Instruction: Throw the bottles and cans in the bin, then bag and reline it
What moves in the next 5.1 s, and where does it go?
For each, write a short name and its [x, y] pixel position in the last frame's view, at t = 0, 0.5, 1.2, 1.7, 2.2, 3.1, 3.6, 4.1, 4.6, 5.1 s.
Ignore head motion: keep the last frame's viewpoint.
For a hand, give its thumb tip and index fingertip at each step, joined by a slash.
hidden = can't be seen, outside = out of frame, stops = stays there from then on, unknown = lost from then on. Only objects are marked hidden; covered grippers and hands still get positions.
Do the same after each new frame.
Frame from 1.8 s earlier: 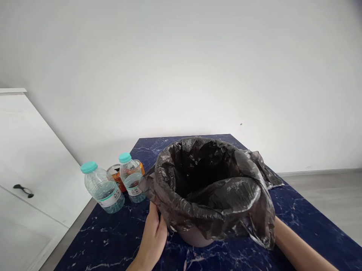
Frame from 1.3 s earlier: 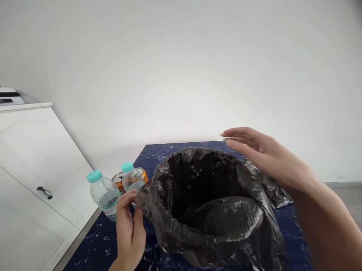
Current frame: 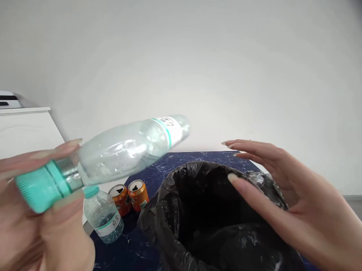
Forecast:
clear plastic bottle with teal cap: hidden [245, 158] [222, 180] [198, 202] stops
clear plastic bottle with teal cap: [103, 215] [103, 215] [103, 215] [103, 215] [103, 215] hidden hidden [242, 144] [210, 191] [210, 191]
right hand: [234, 180]/[230, 147] [243, 182]/[252, 139] [215, 184]/[236, 129] [222, 178]/[220, 152] [213, 187]/[211, 197] [213, 188]/[213, 204] [227, 190]/[245, 132] [230, 178]/[240, 147] [230, 181]/[249, 135] [218, 188]/[213, 177]

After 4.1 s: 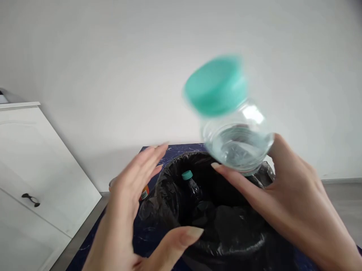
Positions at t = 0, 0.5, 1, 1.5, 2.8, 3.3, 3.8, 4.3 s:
clear plastic bottle with teal cap: [235, 132] [204, 178] stops
orange soda can: [124, 187] [124, 187] [124, 187] [124, 187] [124, 187] [124, 192] [111, 152] [175, 157]
left hand: [192, 221]/[158, 148] [189, 198]/[194, 165] [176, 205]/[164, 159] [177, 181]/[181, 154] unknown
right hand: [223, 165]/[233, 135] [223, 168]/[243, 123] [212, 175]/[207, 165] [210, 176]/[205, 167] [210, 210]/[201, 197] [212, 199]/[200, 198] [209, 194]/[197, 196] [214, 175]/[210, 168]

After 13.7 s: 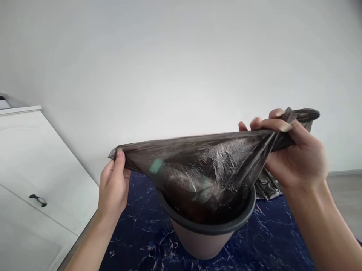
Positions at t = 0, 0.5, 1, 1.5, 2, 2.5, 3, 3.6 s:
black trash bag: [204, 173] [199, 178] [204, 170] [217, 173] [222, 184] [227, 182] [224, 182] [235, 177]
left hand: [125, 147]/[135, 148] [117, 175]/[165, 158] [150, 121]/[164, 126] [156, 103]/[162, 121] [207, 158]/[216, 171] [200, 172]/[209, 185] [204, 160]/[220, 174] [222, 139]/[235, 137]
right hand: [283, 113]/[281, 118] [284, 116]/[295, 126] [290, 100]/[278, 120] [287, 105]/[288, 127] [241, 144]/[241, 148] [243, 142]/[247, 160] [242, 143]/[218, 136] [249, 129]/[243, 150]

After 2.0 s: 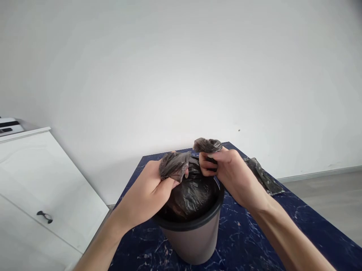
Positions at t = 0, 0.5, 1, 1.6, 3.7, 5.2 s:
black trash bag: [189, 190] [195, 188] [193, 188] [191, 184] [228, 186] [204, 179]
left hand: [179, 168]/[186, 179] [178, 180]/[183, 191] [179, 170]/[192, 181] [180, 155]/[192, 152] [201, 173]/[232, 183] [197, 185]/[202, 175]
right hand: [205, 155]/[205, 158] [206, 154]/[208, 169] [207, 154]/[189, 149] [203, 144]/[203, 161] [201, 182]/[213, 193] [210, 150]/[186, 156]

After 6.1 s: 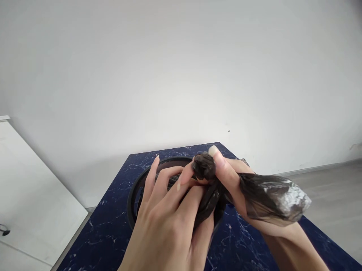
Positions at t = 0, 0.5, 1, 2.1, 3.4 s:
black trash bag: [208, 192] [182, 199] [180, 197] [170, 200] [172, 199]
left hand: [199, 204]/[215, 188] [172, 192]/[188, 200] [171, 187]/[176, 191] [175, 173]/[175, 179] [147, 166]/[144, 168]
right hand: [196, 161]/[179, 181] [190, 200]/[183, 216] [208, 176]/[192, 180] [192, 199]/[184, 192] [185, 193]/[194, 189]

